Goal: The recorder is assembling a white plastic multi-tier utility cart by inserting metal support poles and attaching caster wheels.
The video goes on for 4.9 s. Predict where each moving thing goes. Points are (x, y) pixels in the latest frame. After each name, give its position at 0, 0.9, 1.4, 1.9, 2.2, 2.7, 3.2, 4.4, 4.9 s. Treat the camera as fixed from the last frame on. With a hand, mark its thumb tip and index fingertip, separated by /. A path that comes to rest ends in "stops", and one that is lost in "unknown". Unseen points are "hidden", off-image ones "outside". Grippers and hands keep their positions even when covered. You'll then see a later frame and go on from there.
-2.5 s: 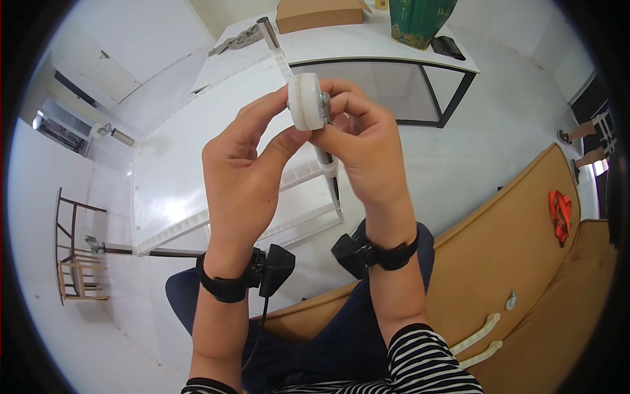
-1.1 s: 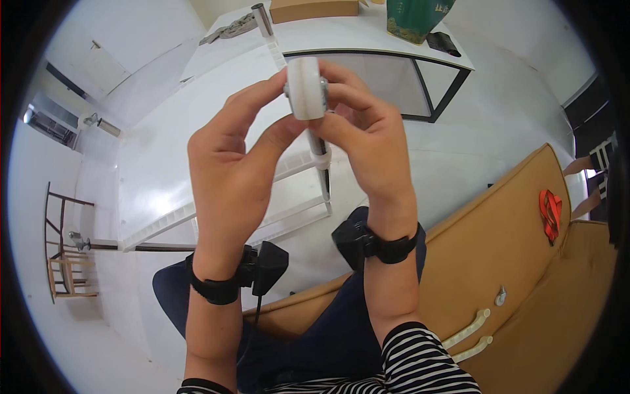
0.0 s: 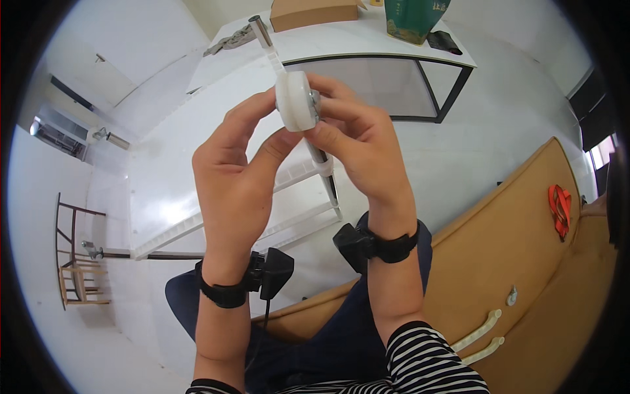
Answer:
white plastic utility cart: (187, 158) (229, 165) (234, 175) (234, 182) (243, 188) (214, 208) (204, 209) (199, 252) (199, 252)
white caster wheel: (296, 101) (100, 320) stops
white caster wheel: (512, 296) (512, 296) (512, 296) (512, 296) (513, 286) (513, 273) (431, 228) (133, 200) (137, 205)
left hand: (293, 135)/(283, 94) (262, 201)/(250, 184) (175, 228)/(174, 228) (144, 273)/(154, 244) (229, 288)/(197, 249) (182, 297)/(167, 273) (162, 307)/(146, 277) (140, 254)/(121, 207) (148, 246)/(136, 205)
right hand: (308, 131)/(294, 109) (314, 164)/(312, 137) (298, 210)/(300, 182) (367, 276)/(369, 261) (514, 280)/(517, 280) (517, 275)/(521, 274) (440, 190)/(449, 165) (139, 276)/(129, 166) (170, 261)/(155, 208)

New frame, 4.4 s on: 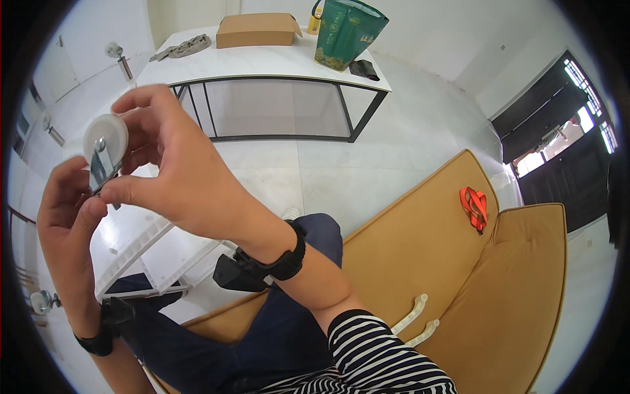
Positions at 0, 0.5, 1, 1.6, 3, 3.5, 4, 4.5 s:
white caster wheel: (104, 148) (103, 157) (123, 166) (132, 167) (137, 159) (138, 158) (127, 161) (122, 165)
left hand: (99, 199)/(86, 160) (104, 198)/(99, 160) (129, 201)/(122, 161) (135, 198)/(130, 165) (142, 190)/(128, 149) (135, 197)/(122, 147) (130, 196)/(114, 149) (128, 201)/(106, 163)
right hand: (108, 192)/(126, 105) (126, 203)/(122, 156) (148, 198)/(142, 182) (144, 198)/(133, 182) (156, 177)/(142, 164) (145, 190)/(139, 178) (145, 194)/(132, 187) (142, 201)/(124, 182)

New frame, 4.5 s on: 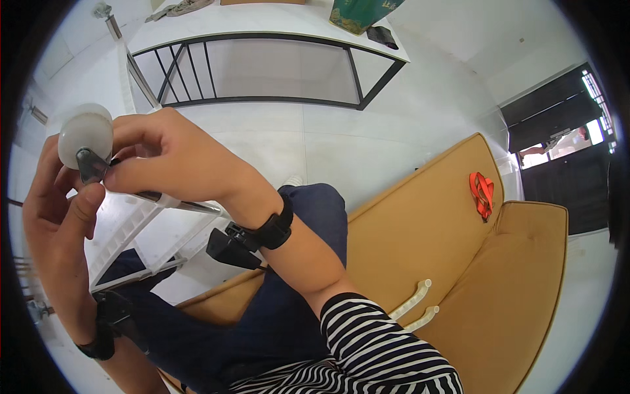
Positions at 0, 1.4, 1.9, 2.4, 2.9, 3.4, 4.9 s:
white caster wheel: (87, 143) (131, 103) (137, 113) (125, 107) (126, 109) (113, 127) (98, 139)
left hand: (98, 187)/(74, 141) (106, 187)/(91, 133) (115, 192)/(98, 143) (109, 184)/(93, 135) (114, 186)/(96, 137) (115, 187)/(95, 131) (111, 186)/(96, 145)
right hand: (111, 190)/(89, 165) (118, 178)/(104, 128) (105, 144)/(116, 96) (113, 180)/(104, 125) (115, 180)/(108, 130) (120, 189)/(118, 160) (112, 197)/(104, 178)

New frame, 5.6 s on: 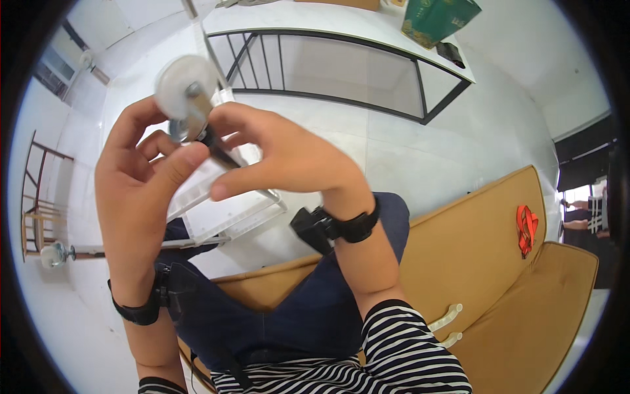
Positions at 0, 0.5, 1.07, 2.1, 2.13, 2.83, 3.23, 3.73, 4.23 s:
white plastic utility cart: (197, 187) (197, 187) (159, 159) (119, 146) (107, 155) (127, 119) (249, 95) (271, 120) (216, 129)
white caster wheel: (187, 92) (209, 75) (209, 75) (209, 75) (209, 75) (209, 75) (209, 75) (209, 75) hidden
left hand: (199, 149)/(178, 104) (169, 276)/(167, 271) (116, 238)/(108, 222) (111, 241)/(116, 221) (113, 240)/(118, 220) (168, 201)/(177, 188) (242, 197)/(258, 192) (264, 212)/(276, 209) (204, 203)/(211, 200)
right hand: (217, 193)/(201, 131) (292, 190)/(301, 182) (280, 183)/(267, 182) (289, 116)/(280, 116) (288, 116)/(280, 115) (262, 96)/(285, 97) (233, 125)/(258, 121) (200, 152)/(215, 144) (175, 175)/(181, 162)

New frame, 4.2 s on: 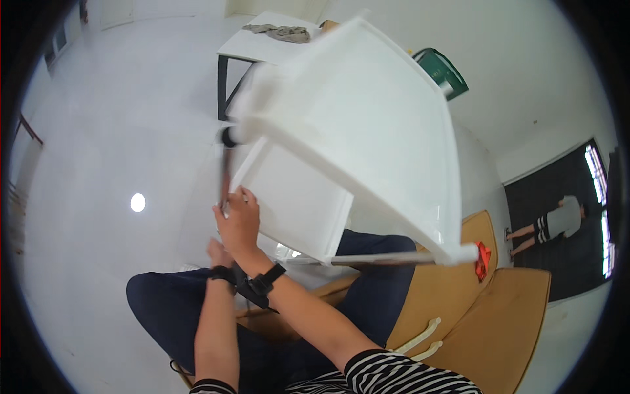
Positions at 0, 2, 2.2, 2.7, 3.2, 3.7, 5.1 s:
white plastic utility cart: (315, 182) (318, 204) (317, 211) (330, 203) (343, 215) (346, 211) (338, 203)
white plastic cart handle: (417, 339) (417, 333) (417, 331) (417, 336) (444, 306) (483, 268) (351, 130)
left hand: (210, 233)/(215, 231) (227, 182)/(224, 165) (206, 195)/(217, 171) (225, 155)/(206, 121) (191, 163)/(198, 132) (184, 164)/(199, 123) (194, 125)/(180, 73)
right hand: (223, 208)/(233, 196) (420, 323)/(426, 321) (414, 329)/(418, 325) (412, 331)/(416, 329) (438, 306)/(443, 300) (476, 273)/(490, 262) (475, 228)/(482, 186)

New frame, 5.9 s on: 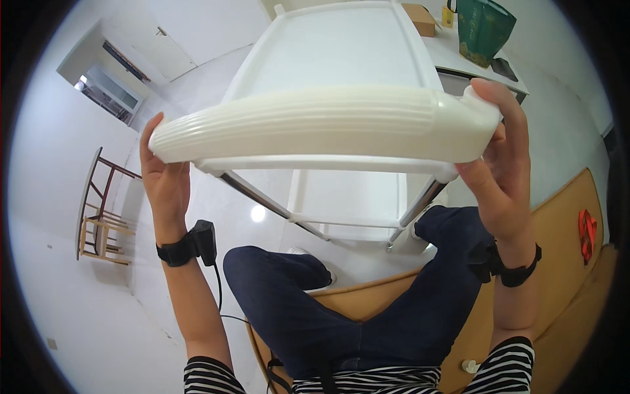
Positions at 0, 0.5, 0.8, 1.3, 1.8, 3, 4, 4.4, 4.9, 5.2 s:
white plastic utility cart: (340, 167) (340, 167) (337, 161) (352, 136) (357, 132) (316, 134) stops
white plastic cart handle: (320, 123) (300, 163) (166, 90) stops
white plastic cart handle: (471, 366) (471, 366) (471, 366) (471, 366) (491, 370) (587, 224) (315, 16) (336, 0) outside (361, 3)
left hand: (180, 147)/(160, 116) (188, 155)/(164, 127) (265, 204)/(225, 185) (241, 174)/(240, 160) (320, 229)/(317, 211) (380, 292)/(380, 284) (383, 270)/(382, 260) stops
right hand: (459, 161)/(474, 79) (421, 177)/(475, 97) (406, 228)/(413, 197) (329, 272)/(334, 232) (521, 341)/(521, 344) (590, 221)/(594, 210) (452, 56)/(434, 50) (462, 57)/(442, 46) (449, 55)/(433, 48) (450, 59)/(434, 51)

